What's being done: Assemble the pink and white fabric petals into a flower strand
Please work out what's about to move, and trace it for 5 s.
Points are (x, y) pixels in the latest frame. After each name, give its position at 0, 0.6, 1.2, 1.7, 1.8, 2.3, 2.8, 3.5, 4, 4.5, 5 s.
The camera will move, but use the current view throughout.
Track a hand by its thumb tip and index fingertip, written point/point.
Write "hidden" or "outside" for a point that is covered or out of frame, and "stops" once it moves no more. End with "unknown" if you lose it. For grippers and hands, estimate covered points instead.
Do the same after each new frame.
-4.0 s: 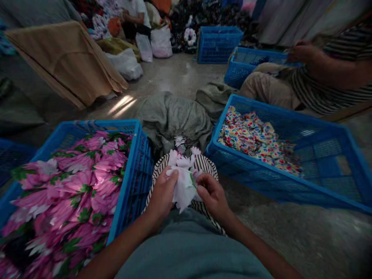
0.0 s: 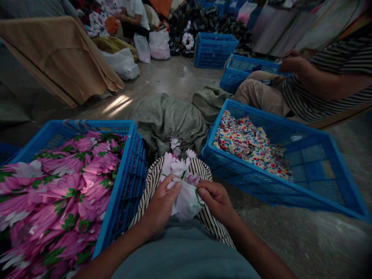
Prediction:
pink and white fabric flower piece: (186, 199) (188, 203) (188, 202) (185, 195) (183, 194) (174, 193) (182, 188) (183, 191) (182, 190) (182, 189) (129, 183)
left hand: (181, 184)/(183, 185) (182, 190)/(186, 193) (181, 190)/(185, 195) (177, 181)/(179, 185) (176, 178)/(176, 181) (176, 174)/(175, 176) (179, 180)/(179, 179) (177, 180)/(177, 182) (188, 190)/(188, 188) (172, 181)/(178, 180) (121, 170)/(129, 175)
right hand: (198, 188)/(197, 199) (203, 198)/(197, 204) (200, 197)/(207, 214) (203, 189)/(193, 186) (199, 191)/(193, 186) (173, 197)/(178, 195) (186, 182)/(188, 188) (187, 180)/(187, 181) (179, 194)/(181, 190) (196, 183)/(196, 191) (191, 187)/(194, 195)

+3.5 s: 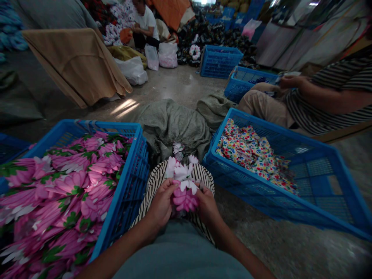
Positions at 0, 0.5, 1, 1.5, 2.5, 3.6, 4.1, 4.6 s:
pink and white fabric flower piece: (185, 196) (185, 195) (184, 193) (134, 184) hidden hidden hidden hidden
pink and white fabric flower piece: hidden hidden hidden hidden (193, 199) (185, 215) (185, 215) (186, 199)
left hand: (180, 184)/(180, 186) (191, 195)/(190, 193) (175, 185)/(181, 184) (127, 171)/(135, 176) (189, 207)/(192, 194) (187, 196)/(187, 203) (188, 196)/(188, 204) (190, 204)/(187, 201)
right hand: (190, 185)/(189, 186) (181, 198)/(183, 195) (199, 189)/(199, 196) (193, 193)/(196, 201) (197, 196)/(199, 200) (198, 196)/(191, 199) (198, 193)/(197, 205) (199, 189)/(200, 193)

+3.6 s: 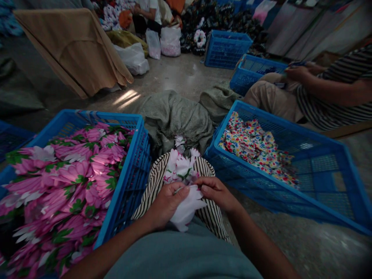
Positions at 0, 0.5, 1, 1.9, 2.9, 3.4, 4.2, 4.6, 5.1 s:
pink and white fabric flower piece: (187, 206) (188, 206) (188, 191) (184, 188) (185, 190) (187, 188) (188, 188) (188, 191) (188, 199)
left hand: (190, 188)/(189, 195) (191, 188)/(191, 196) (192, 196)/(189, 192) (182, 183)/(183, 184) (184, 189)/(186, 190) (184, 192)/(187, 193) (184, 195)/(189, 195) (185, 193)/(187, 196) (187, 199)/(191, 202)
right hand: (201, 188)/(193, 191) (200, 186)/(200, 197) (202, 181)/(203, 186) (206, 185)/(203, 181) (196, 185)/(190, 177) (198, 184)/(192, 181) (196, 184)/(190, 187) (196, 189)/(192, 180) (196, 195)/(197, 196)

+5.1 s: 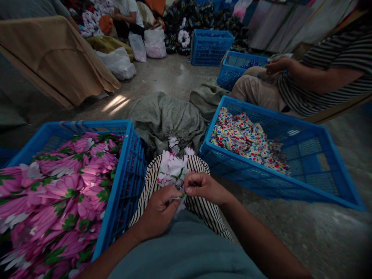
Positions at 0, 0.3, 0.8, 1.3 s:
pink and white fabric flower piece: (180, 198) (179, 201) (176, 191) (176, 186)
left hand: (179, 198)/(183, 201) (177, 195)/(177, 199) (170, 178)/(170, 177) (169, 176)/(173, 175)
right hand: (187, 193)/(189, 194) (196, 170)/(199, 175) (195, 178)/(190, 180) (185, 186)/(184, 189)

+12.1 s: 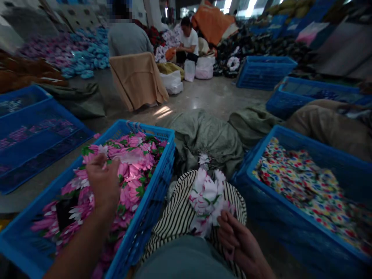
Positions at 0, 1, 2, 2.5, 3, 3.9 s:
pink and white fabric flower piece: hidden (208, 205) (220, 217) (218, 225) (228, 216) (214, 216)

